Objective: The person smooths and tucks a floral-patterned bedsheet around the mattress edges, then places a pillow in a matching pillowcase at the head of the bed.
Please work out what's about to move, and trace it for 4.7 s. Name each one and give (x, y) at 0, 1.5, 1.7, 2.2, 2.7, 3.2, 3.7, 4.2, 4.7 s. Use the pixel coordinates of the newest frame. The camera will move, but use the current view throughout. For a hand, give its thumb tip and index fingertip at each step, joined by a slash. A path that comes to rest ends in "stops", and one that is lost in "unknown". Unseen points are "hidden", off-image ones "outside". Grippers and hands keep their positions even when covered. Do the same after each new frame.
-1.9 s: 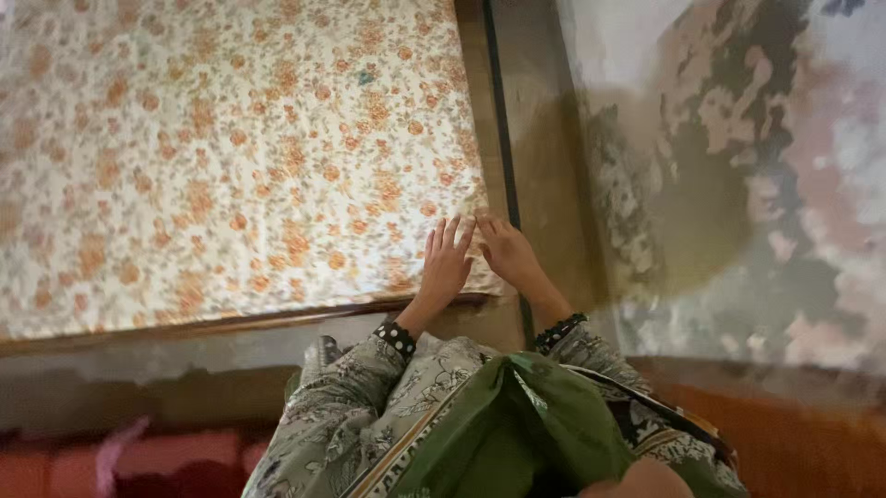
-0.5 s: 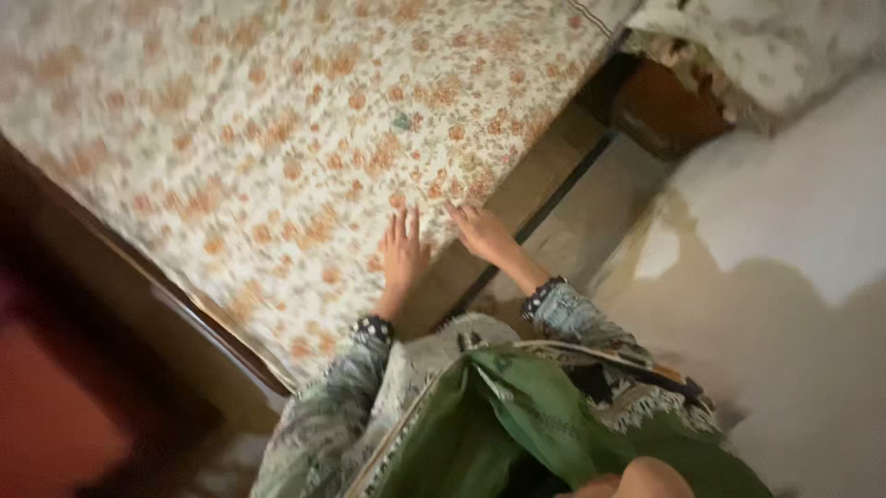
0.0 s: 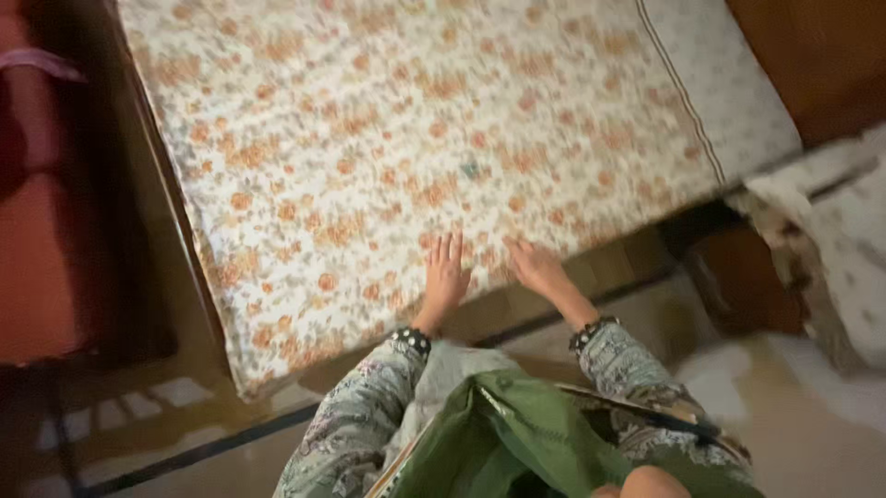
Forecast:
orange floral bedsheet: (415, 145) (403, 216) (411, 229) (409, 210) (415, 209) (430, 213) (430, 200) (445, 203) (448, 194)
left hand: (464, 260)/(453, 220) (451, 263)/(445, 249) (463, 281)/(455, 272) (408, 251)/(395, 243) (443, 233)/(428, 216) (497, 259)/(492, 238) (485, 216)/(481, 201) (497, 245)/(493, 233) (533, 206)/(528, 194)
right hand: (512, 255)/(505, 230) (475, 263)/(468, 243) (480, 274)/(475, 261) (420, 241)/(422, 227) (456, 203)/(457, 189) (501, 245)/(498, 231) (486, 191)/(489, 178) (515, 235)/(519, 227) (533, 178)/(544, 168)

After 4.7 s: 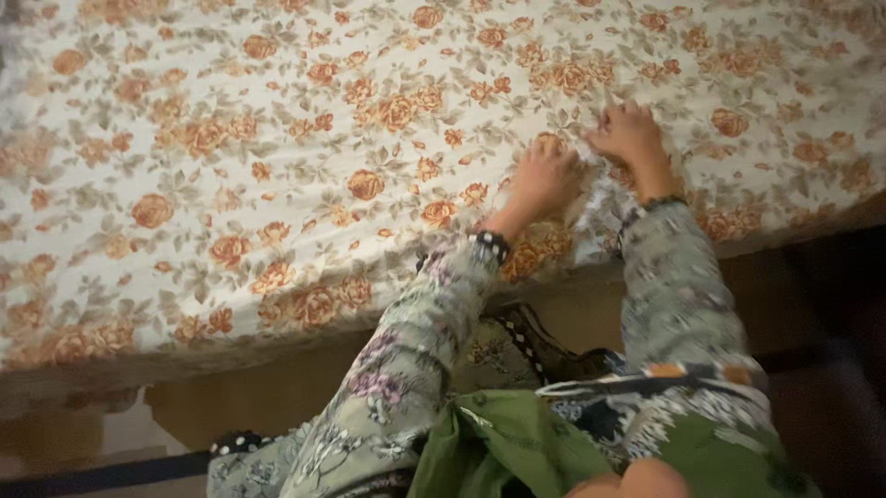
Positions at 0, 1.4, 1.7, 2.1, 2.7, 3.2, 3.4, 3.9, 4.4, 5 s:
orange floral bedsheet: (429, 152) (426, 158) (374, 140) (324, 167) (274, 201) (222, 232) (240, 214) (216, 217) (163, 226) (98, 220)
left hand: (579, 182)/(572, 158) (300, 242)/(281, 222) (230, 191)/(219, 180) (195, 221)/(177, 208) (109, 279)/(71, 267) (111, 349)/(85, 341) (147, 357)/(130, 351) (136, 350)/(101, 328) (42, 355)/outside outside
right hand: (585, 140)/(608, 128) (340, 202)/(340, 179) (326, 159)/(328, 134) (229, 193)/(248, 164) (143, 288)/(144, 252) (158, 368)/(150, 348) (204, 369)/(193, 345) (171, 359)/(135, 338) (109, 304)/(72, 279) (44, 262)/outside

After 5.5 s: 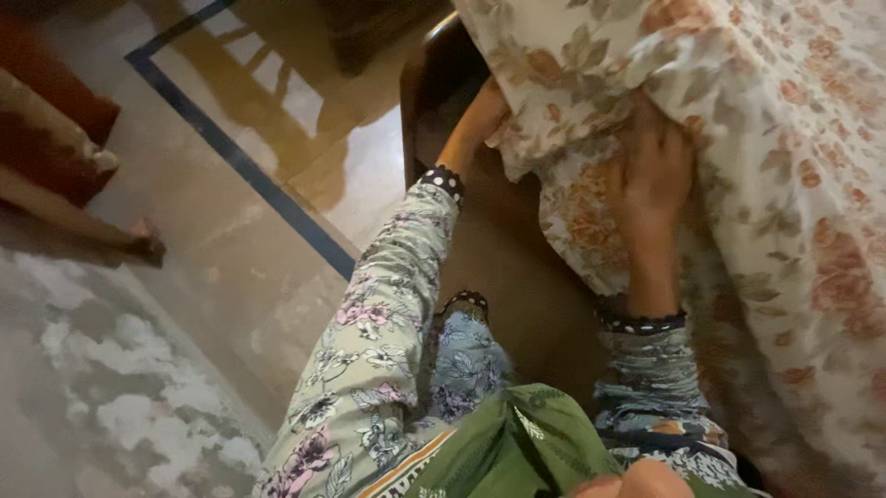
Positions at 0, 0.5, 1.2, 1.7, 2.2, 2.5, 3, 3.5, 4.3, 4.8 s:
orange floral bedsheet: (748, 166) (721, 184) (710, 207) (702, 218) (682, 193) (680, 207) (729, 270) (737, 311) (733, 287) (725, 279)
left hand: (522, 94)/(526, 70) (479, 108)/(470, 80) (546, 164)/(555, 135) (505, 190)/(507, 162) (431, 154)/(415, 117) (431, 154)/(404, 118) (550, 235)/(535, 189) (662, 389)/(709, 377) (680, 359)/(698, 337) (732, 367)/(750, 332)
right hand: (623, 150)/(642, 94) (569, 184)/(583, 141) (536, 226)/(547, 201) (546, 280)/(560, 252) (504, 241)/(504, 208) (509, 249)/(508, 218) (602, 326)/(613, 311) (702, 410)/(714, 405) (763, 410)/(783, 405) (710, 399)/(720, 393)

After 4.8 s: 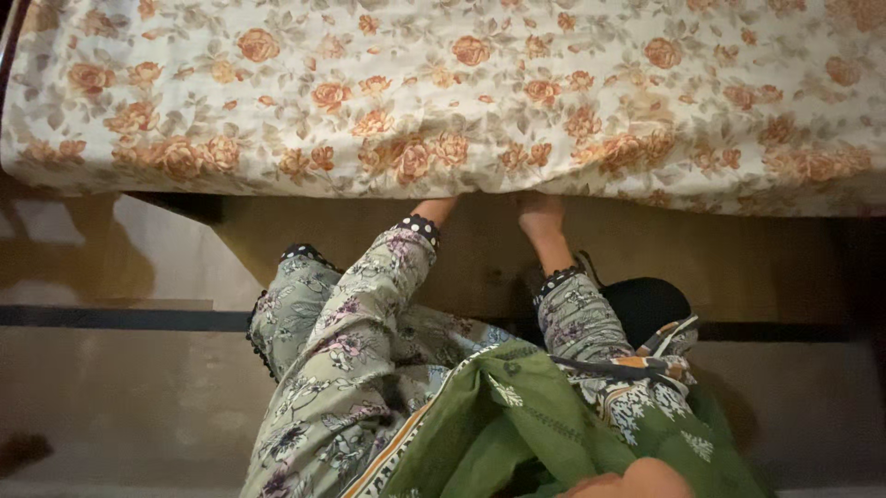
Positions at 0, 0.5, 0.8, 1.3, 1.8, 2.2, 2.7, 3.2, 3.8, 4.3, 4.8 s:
orange floral bedsheet: (450, 97) (453, 90) (459, 94) (479, 93) (515, 98) (515, 98) (517, 94) (508, 95) (397, 117) (429, 109) (482, 95)
left hand: (496, 160)/(487, 124) (499, 211)/(507, 183) (492, 215)/(504, 183) (506, 214)/(520, 184) (528, 213)/(535, 181) (524, 206)/(536, 178) (599, 212)/(615, 175) (592, 209)/(608, 174) (573, 252)/(589, 222) (542, 258)/(558, 222) (541, 244)/(556, 209)
right hand: (523, 192)/(527, 181) (553, 159)/(564, 157) (535, 203)/(550, 199) (590, 189)/(598, 182) (682, 180)/(695, 163) (703, 184)/(708, 182) (800, 167)/(797, 184) (870, 182)/(852, 200) (721, 257)/(719, 262) (735, 278)/(737, 293) (745, 267)/(743, 279)

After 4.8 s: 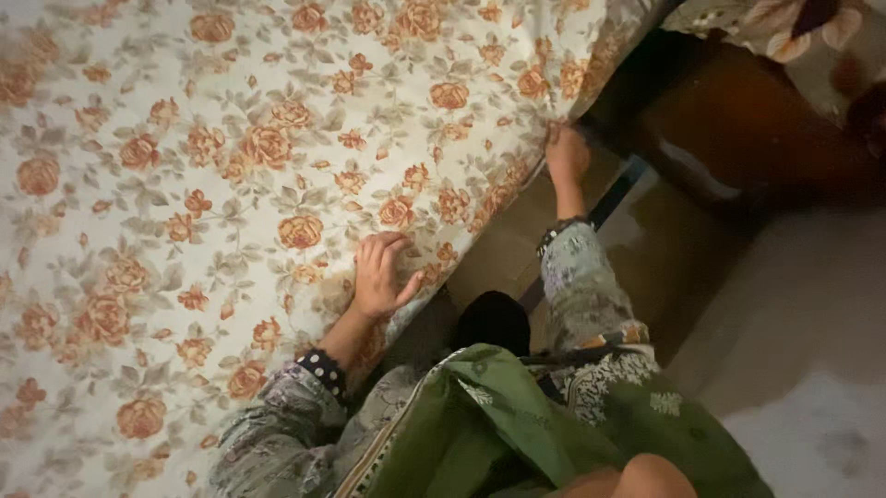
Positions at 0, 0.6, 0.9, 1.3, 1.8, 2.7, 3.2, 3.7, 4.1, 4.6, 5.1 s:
orange floral bedsheet: (249, 187) (278, 156) (296, 160) (283, 190) (237, 237) (171, 358) (171, 310) (171, 310) (367, 86) (408, 52) (393, 46)
left hand: (422, 276)/(407, 244) (418, 276)/(407, 249) (420, 273)/(412, 249) (430, 280)/(422, 258) (366, 325)/(354, 302) (330, 360)/(303, 341) (341, 360)/(310, 347) (431, 240)/(413, 219) (522, 148)/(510, 126) (589, 66)/(578, 45) (596, 63)/(593, 29)
right hand: (557, 126)/(562, 133) (602, 93)/(603, 101) (605, 90)/(616, 87) (549, 126)/(555, 102) (530, 146)/(547, 124) (417, 270)/(403, 238) (429, 265)/(404, 236) (482, 156)/(476, 136) (571, 79)/(571, 67) (650, 26)/(652, 34) (657, 34)/(654, 41)

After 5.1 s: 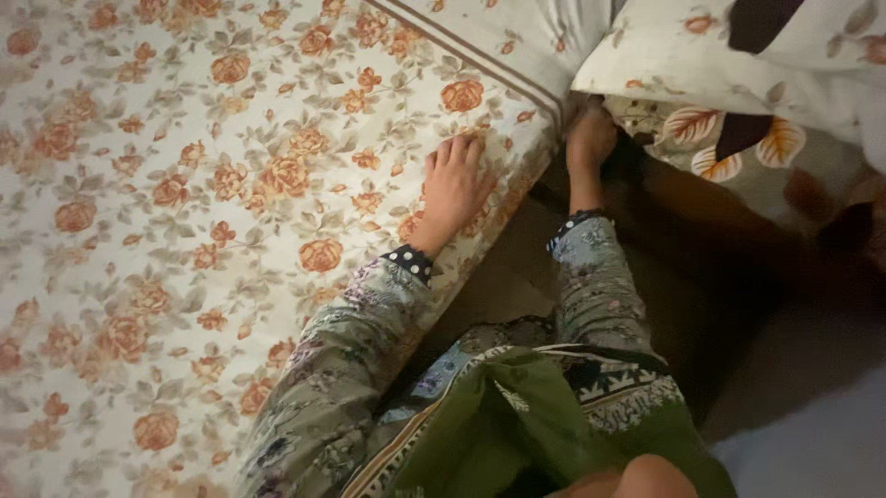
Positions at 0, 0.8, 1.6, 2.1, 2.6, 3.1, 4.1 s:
orange floral bedsheet: (242, 201) (222, 251) (159, 274) (89, 302) (235, 194) (150, 224) (150, 224)
left hand: (490, 177)/(477, 142) (338, 335)/(304, 291) (296, 250)/(255, 220) (308, 292)/(265, 253) (312, 279)/(278, 242) (324, 283)/(284, 252) outside
right hand: (588, 109)/(589, 115) (377, 242)/(365, 213) (324, 223)/(309, 177) (342, 234)/(326, 189) (352, 239)/(316, 183) (391, 245)/(347, 203) outside

